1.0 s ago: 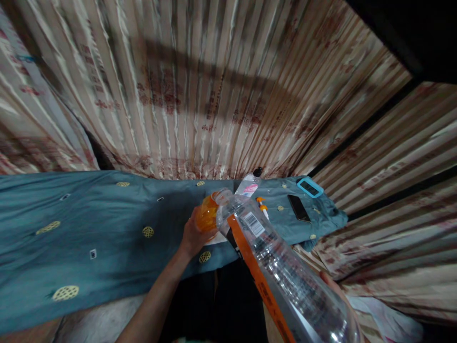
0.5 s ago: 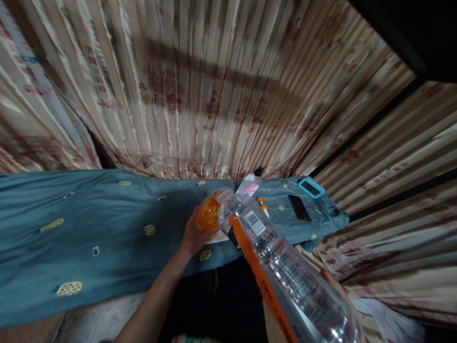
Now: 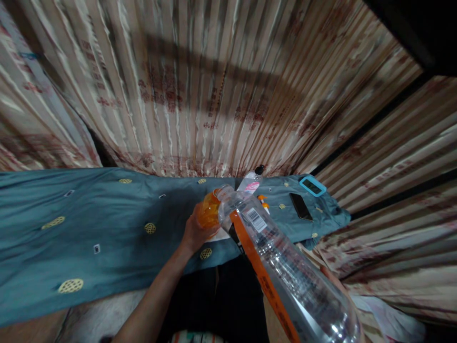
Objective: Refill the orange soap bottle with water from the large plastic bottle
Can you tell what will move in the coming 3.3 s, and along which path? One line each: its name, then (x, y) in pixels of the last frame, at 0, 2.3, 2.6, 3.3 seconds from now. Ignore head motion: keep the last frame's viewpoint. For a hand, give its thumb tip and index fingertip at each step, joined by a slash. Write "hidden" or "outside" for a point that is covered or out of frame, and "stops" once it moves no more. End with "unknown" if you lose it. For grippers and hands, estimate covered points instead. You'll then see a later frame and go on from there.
right hand: (306, 283)/(305, 261) (297, 326)/(334, 274) (299, 325)/(330, 270) (310, 275)/(308, 253)

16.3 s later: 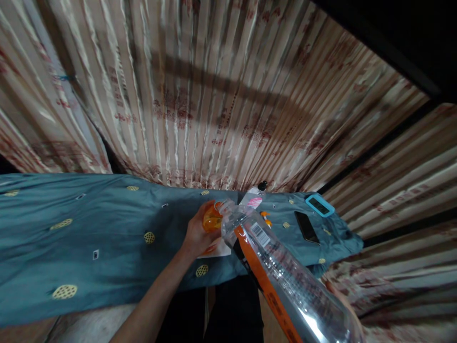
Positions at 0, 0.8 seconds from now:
right hand: (327, 285)/(310, 290) (332, 295)/(316, 286)

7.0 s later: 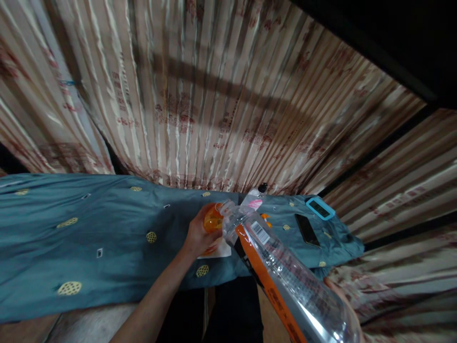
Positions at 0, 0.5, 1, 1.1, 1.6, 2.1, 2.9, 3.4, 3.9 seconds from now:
large clear plastic bottle with orange label: hidden hidden hidden (289, 281) (287, 282) (285, 283) (278, 282) stops

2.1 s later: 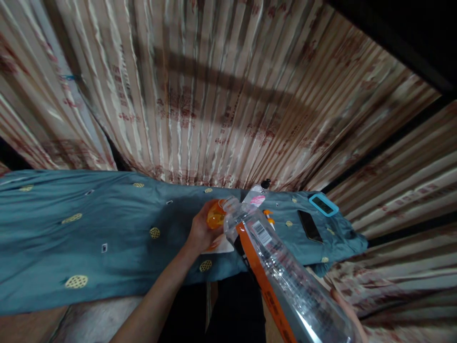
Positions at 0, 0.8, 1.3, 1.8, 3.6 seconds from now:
right hand: (336, 299)/(321, 297) (334, 295)/(320, 301) (329, 294)/(322, 304) (330, 300)/(325, 301) (312, 315)/(313, 296)

